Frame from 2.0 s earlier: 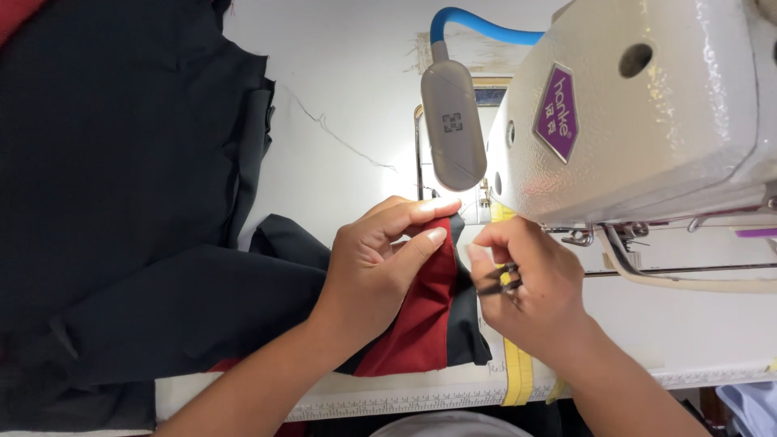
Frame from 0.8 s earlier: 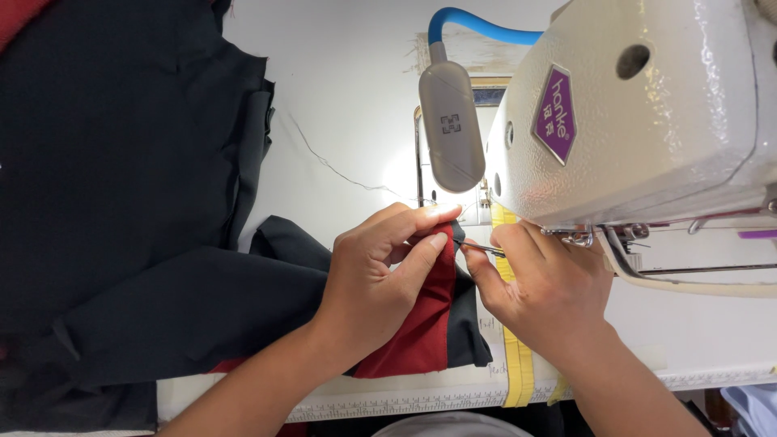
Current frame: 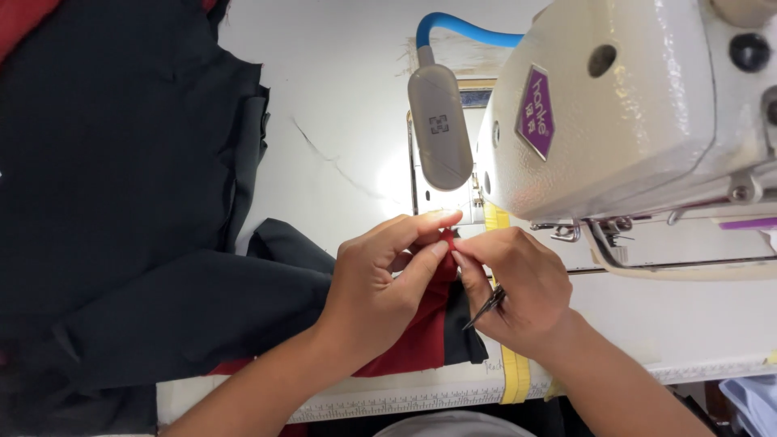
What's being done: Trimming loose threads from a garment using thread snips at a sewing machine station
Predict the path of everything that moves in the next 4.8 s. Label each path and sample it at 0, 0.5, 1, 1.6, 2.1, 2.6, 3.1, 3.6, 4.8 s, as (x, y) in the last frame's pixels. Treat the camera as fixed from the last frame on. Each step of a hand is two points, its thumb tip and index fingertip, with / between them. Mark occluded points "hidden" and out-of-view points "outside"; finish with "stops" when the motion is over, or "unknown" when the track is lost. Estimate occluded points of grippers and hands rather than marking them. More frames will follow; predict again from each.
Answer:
metal thread snips: (488, 306) (498, 295) (477, 251) (459, 240) (475, 259) (501, 246) (562, 358) outside (480, 248)
black and red garment: (425, 323) (416, 316) (414, 311) (413, 312) (414, 317) (419, 319) (411, 308) (416, 349) (420, 348)
left hand: (439, 246)/(459, 217) (424, 229)/(436, 203) (412, 220)/(419, 205) (415, 226)/(419, 198) (426, 230)/(425, 223) (436, 241)/(449, 225) (391, 194)/(398, 191) (428, 267)/(440, 209) (437, 246)/(433, 256)
right hand: (469, 255)/(463, 252) (462, 254)/(463, 255) (445, 272)/(460, 247) (455, 247)/(473, 267) (439, 257)/(455, 270) (464, 236)/(468, 254) (489, 331)/(491, 330) (524, 362)/(555, 295) (446, 248)/(445, 263)

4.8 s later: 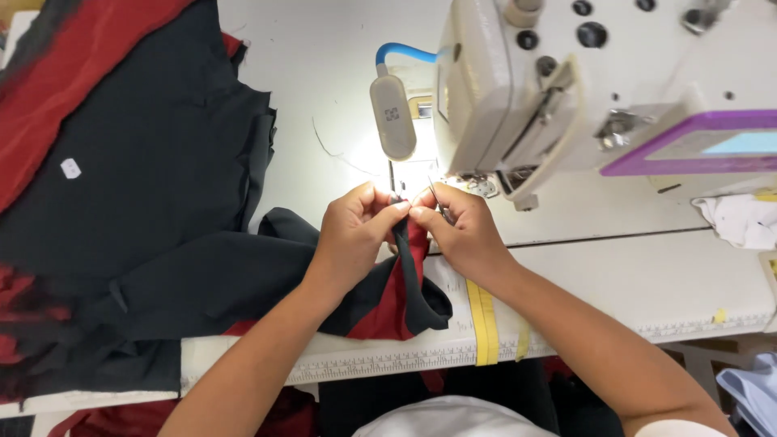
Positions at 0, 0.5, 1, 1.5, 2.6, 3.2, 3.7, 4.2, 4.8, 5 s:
metal thread snips: (441, 206) (442, 201) (439, 209) (435, 210) (431, 208) (429, 208) (439, 211) (452, 210) (463, 208) (463, 207)
black and red garment: (395, 291) (396, 277) (395, 277) (396, 275) (396, 276) (398, 274) (397, 276) (405, 281) stops
right hand: (414, 208)/(413, 220) (412, 196)/(414, 206) (421, 210)/(434, 207) (424, 214)/(443, 218) (429, 204)/(450, 220) (426, 205)/(452, 227) (429, 214)/(449, 222) (428, 208)/(432, 222) (436, 210)/(434, 222) (436, 210)/(433, 222)

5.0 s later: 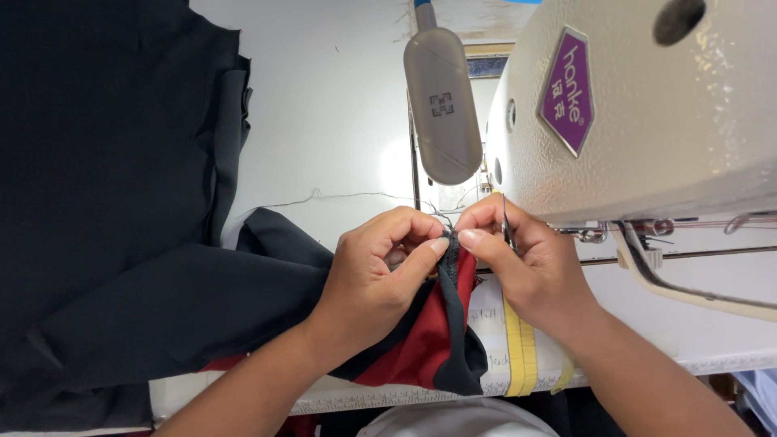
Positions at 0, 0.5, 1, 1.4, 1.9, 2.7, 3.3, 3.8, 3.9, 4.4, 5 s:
metal thread snips: (507, 231) (468, 234) (467, 234) (462, 232) (464, 231) (464, 232) (475, 234) stops
left hand: (440, 242)/(439, 252) (424, 232)/(420, 241) (423, 231)/(420, 243) (423, 230)/(426, 240) (426, 232)/(427, 241) stops
right hand: (471, 233)/(464, 245) (458, 231)/(483, 243) (458, 231)/(486, 246) (457, 226)/(495, 254) (459, 238)/(487, 252) (461, 241)/(480, 245) (463, 247)/(465, 242) (469, 227)/(489, 227) (471, 228)/(492, 233) stops

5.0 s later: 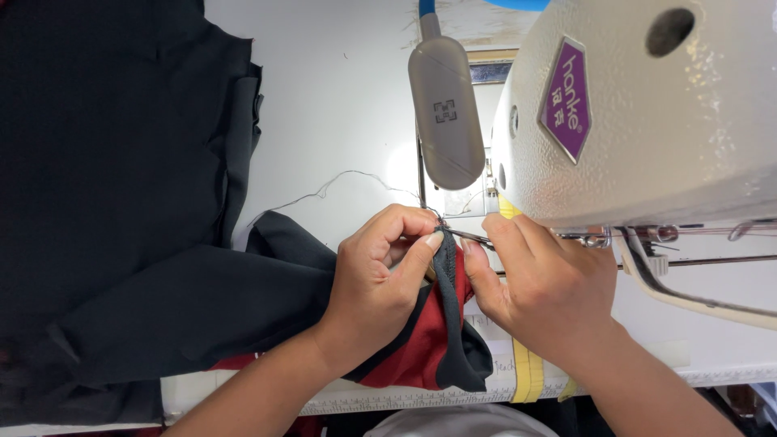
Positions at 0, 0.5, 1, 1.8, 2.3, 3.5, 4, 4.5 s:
metal thread snips: (476, 238) (472, 240) (495, 233) (483, 270) (511, 240) (501, 258) (484, 230) (483, 237)
left hand: (432, 237)/(435, 247) (433, 239)/(436, 250) (430, 232)/(434, 239) (431, 230)/(445, 232) (454, 259)/(448, 222) (421, 218)/(431, 224) (426, 219)/(438, 223) (436, 225)/(438, 249)
right hand: (478, 232)/(499, 242) (477, 232)/(503, 261) (474, 241)/(478, 241) (455, 242)/(460, 252) (460, 236)/(452, 248) (456, 234)/(458, 250) (467, 232)/(478, 234) (470, 239)/(497, 249)

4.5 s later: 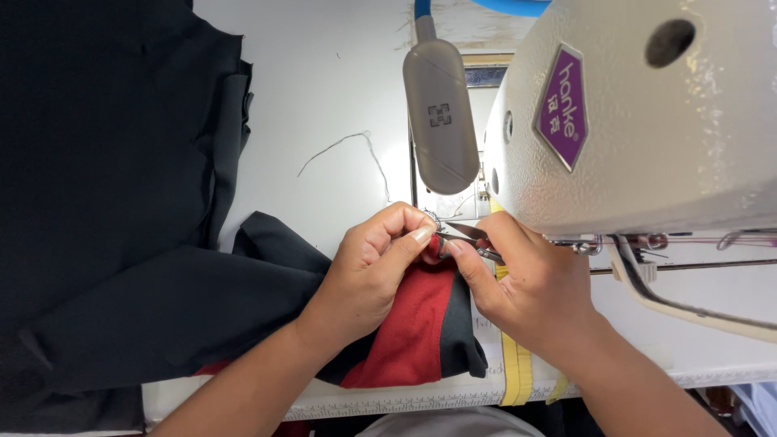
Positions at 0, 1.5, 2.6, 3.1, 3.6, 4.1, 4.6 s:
right hand: (462, 243)/(488, 253) (472, 235)/(504, 258) (467, 241)/(502, 272) (465, 241)/(504, 281) (463, 251)/(487, 261) (467, 246)/(475, 256) (469, 248)/(479, 253)

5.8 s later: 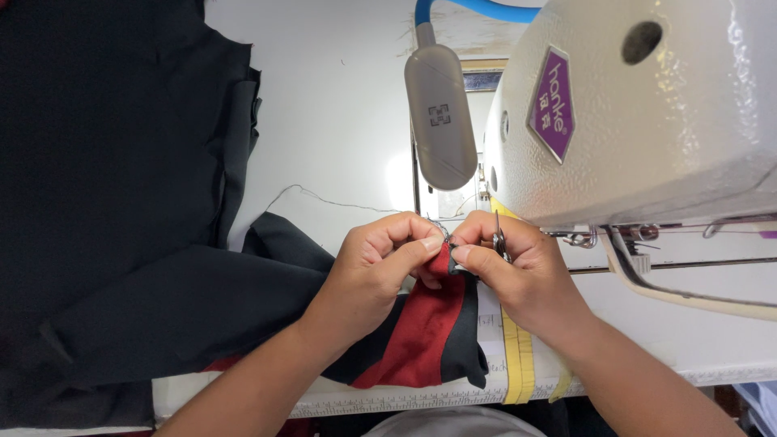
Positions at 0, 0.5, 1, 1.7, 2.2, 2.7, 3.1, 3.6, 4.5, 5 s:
metal thread snips: (499, 239) (506, 240) (505, 247) (500, 245) (493, 245) (467, 229) (468, 232) (465, 234) (468, 233) (454, 243)
left hand: (438, 239)/(445, 251) (443, 246)/(428, 236) (435, 238)/(442, 239) (446, 249)/(436, 257) (429, 240)/(424, 246) (417, 222)/(427, 237) (422, 222)/(432, 232) (421, 225)/(431, 236) (421, 224)/(429, 236) (416, 221)/(423, 227)
right hand: (454, 248)/(455, 262) (466, 242)/(466, 252) (459, 237)/(455, 241) (458, 239)/(458, 253) (448, 243)/(456, 260) (461, 233)/(470, 231) (465, 229)/(485, 238) (464, 226)/(488, 251) (473, 227)/(497, 254) (458, 235)/(483, 261)

